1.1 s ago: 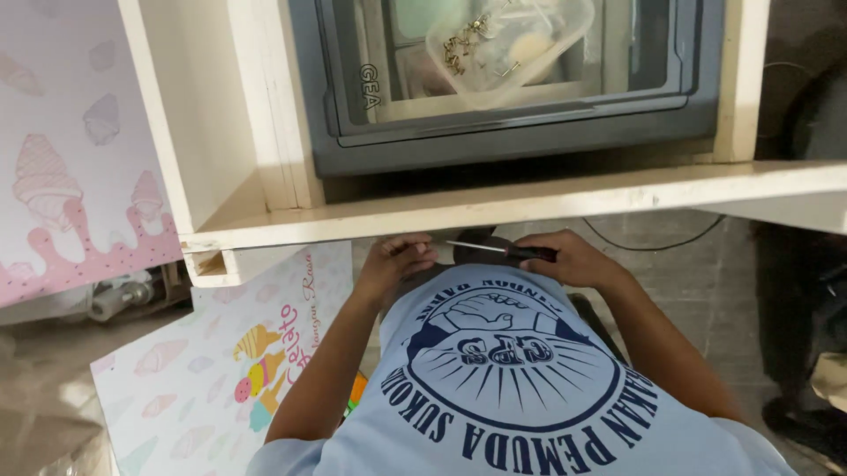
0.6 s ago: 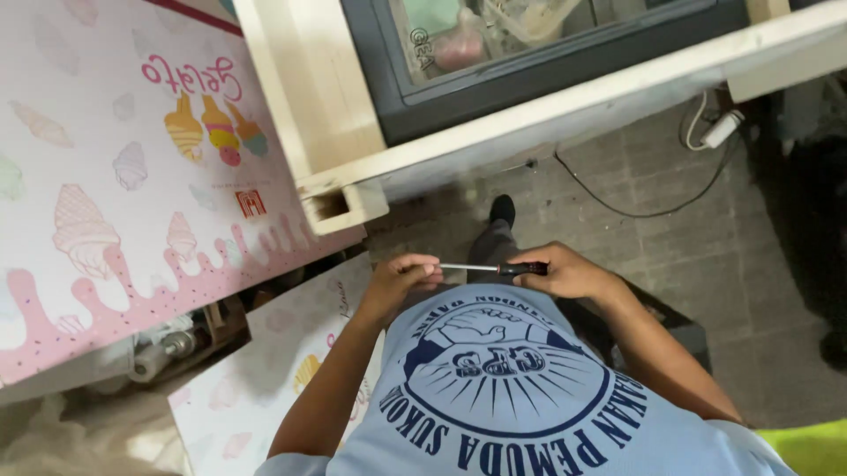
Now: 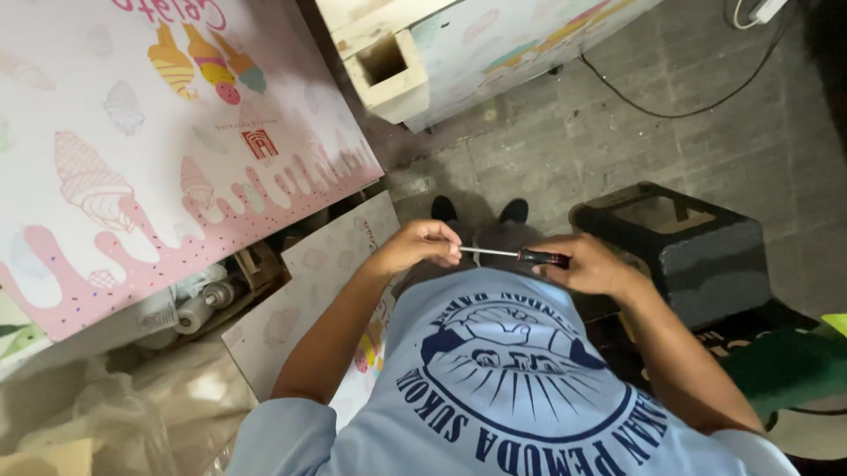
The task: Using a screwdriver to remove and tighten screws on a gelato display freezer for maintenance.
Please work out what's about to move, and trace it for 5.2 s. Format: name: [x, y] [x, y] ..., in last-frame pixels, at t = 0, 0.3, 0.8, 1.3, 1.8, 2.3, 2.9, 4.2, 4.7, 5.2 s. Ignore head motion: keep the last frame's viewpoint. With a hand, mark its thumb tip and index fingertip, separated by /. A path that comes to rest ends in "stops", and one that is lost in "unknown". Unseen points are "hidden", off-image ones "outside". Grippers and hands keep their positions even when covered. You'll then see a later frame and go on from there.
black-handled screwdriver: [519, 254] [507, 241] [464, 186] [448, 189] [438, 196] stops
left hand: [454, 248]/[460, 240] [465, 199]/[466, 199] [441, 148]/[440, 148] [428, 160]/[431, 161] [416, 171]/[422, 169] [414, 170]/[420, 168] [425, 177]/[431, 175] [430, 167]/[431, 171] [423, 169]/[425, 174] [422, 168]/[425, 173]
right hand: [538, 273]/[525, 255] [514, 262]/[513, 244] [472, 200]/[471, 185] [455, 207]/[457, 195] [447, 212]/[449, 198] [443, 214]/[445, 198] [450, 203]/[446, 203] [459, 205]/[451, 207] [464, 203]/[450, 211] [454, 208]/[453, 206]

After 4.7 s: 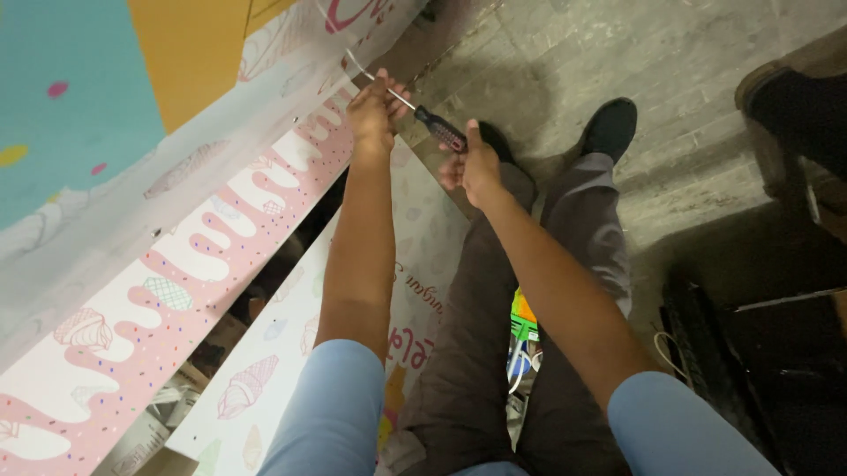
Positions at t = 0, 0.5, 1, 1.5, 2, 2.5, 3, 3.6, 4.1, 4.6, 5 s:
black-handled screwdriver: [417, 111] [417, 111] [416, 115] [413, 120] [413, 120] [412, 116] [413, 118] [412, 122] [408, 125] [405, 126] [401, 121]
left hand: [379, 74]/[389, 76] [377, 72]/[386, 77] [376, 75]/[385, 74] [379, 79]/[388, 84] [394, 90]/[392, 95] [383, 87]/[380, 99] [382, 85]/[385, 82] [373, 81]/[378, 79] [375, 77]/[377, 78] [368, 73]/[370, 76] [367, 68]/[367, 72]
right hand: [468, 124]/[446, 143] [450, 142]/[449, 134] [448, 147]/[447, 139] [461, 140]/[443, 155] [462, 136]/[438, 163] [444, 141]/[446, 150] [441, 159]/[449, 141] [443, 153]/[442, 150] [448, 148]/[430, 165] [451, 146]/[431, 170] [437, 153]/[430, 163]

